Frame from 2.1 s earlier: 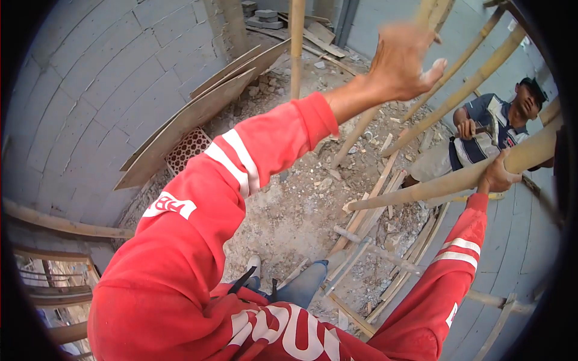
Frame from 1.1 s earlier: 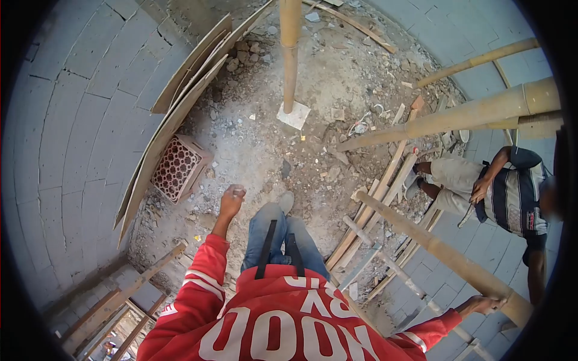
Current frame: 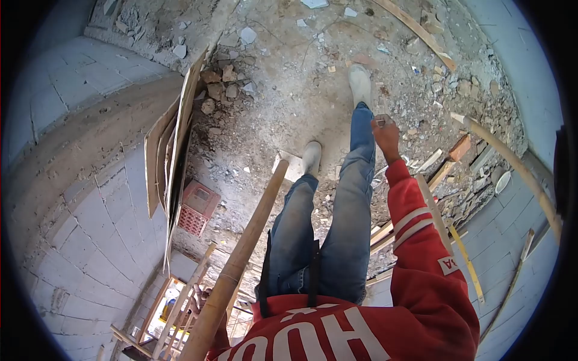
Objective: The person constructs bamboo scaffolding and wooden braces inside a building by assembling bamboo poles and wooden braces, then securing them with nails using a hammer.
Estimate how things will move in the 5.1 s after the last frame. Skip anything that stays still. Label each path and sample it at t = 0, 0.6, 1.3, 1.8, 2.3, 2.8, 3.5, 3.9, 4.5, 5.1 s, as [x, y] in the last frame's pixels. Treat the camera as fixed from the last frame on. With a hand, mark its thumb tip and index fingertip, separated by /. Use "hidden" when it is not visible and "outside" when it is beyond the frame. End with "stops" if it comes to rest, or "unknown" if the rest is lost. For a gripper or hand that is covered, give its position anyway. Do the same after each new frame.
thin metal tie wire: [318, 36] [310, 33] outside [302, 58] [288, 315] outside outside [247, 342] hidden hidden
left hand: [186, 289]/[195, 279] [318, 235]/[319, 237] [341, 209]/[341, 208] [306, 215]/[294, 206] [258, 323]/[275, 287] outside outside/[304, 360] [278, 332]/[279, 328] [306, 297]/[315, 297] [232, 339]/[233, 335]
right hand: [372, 122]/[376, 119] [334, 35]/[331, 32] outside outside [151, 159]/[142, 137] [275, 317]/[282, 309] [268, 335]/[277, 330] [239, 316]/[242, 313] [213, 256]/[209, 252] [211, 287]/[212, 285]

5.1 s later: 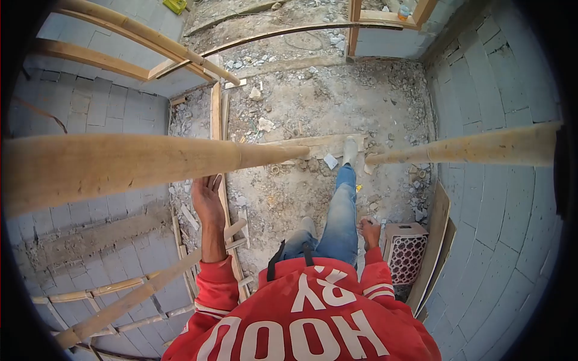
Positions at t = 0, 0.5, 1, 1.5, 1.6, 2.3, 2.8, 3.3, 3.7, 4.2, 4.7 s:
left hand: [198, 174]/[209, 163] [213, 187]/[225, 173] [234, 143]/[238, 137] [216, 82]/[215, 90] [172, 53]/[163, 61] [105, 68]/[100, 80] [198, 41]/[195, 50] outside outside outside outside
right hand: [360, 221]/[359, 221] [374, 92]/[373, 99] [353, 47]/[352, 48] outside/[275, 0] [276, 3]/[278, 5] outside outside outside outside outside outside

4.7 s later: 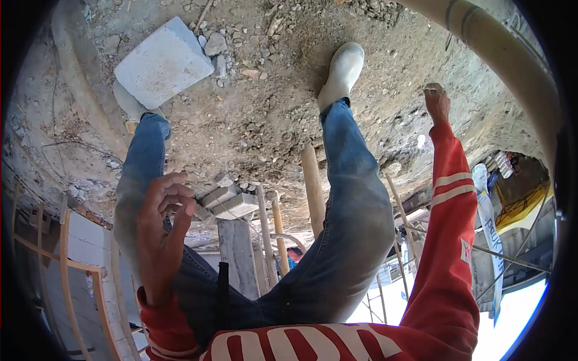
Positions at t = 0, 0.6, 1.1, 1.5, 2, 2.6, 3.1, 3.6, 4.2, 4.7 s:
metal pincers: [448, 42] [448, 42] [437, 48] [426, 55] [403, 69] hidden hidden hidden hidden hidden
left hand: [185, 204]/[178, 181] outside outside outside outside unknown
right hand: [426, 90]/[427, 86] [446, 44]/[457, 43] [452, 32]/[458, 36] [474, 80]/[479, 79] [405, 81]/[405, 79] unknown

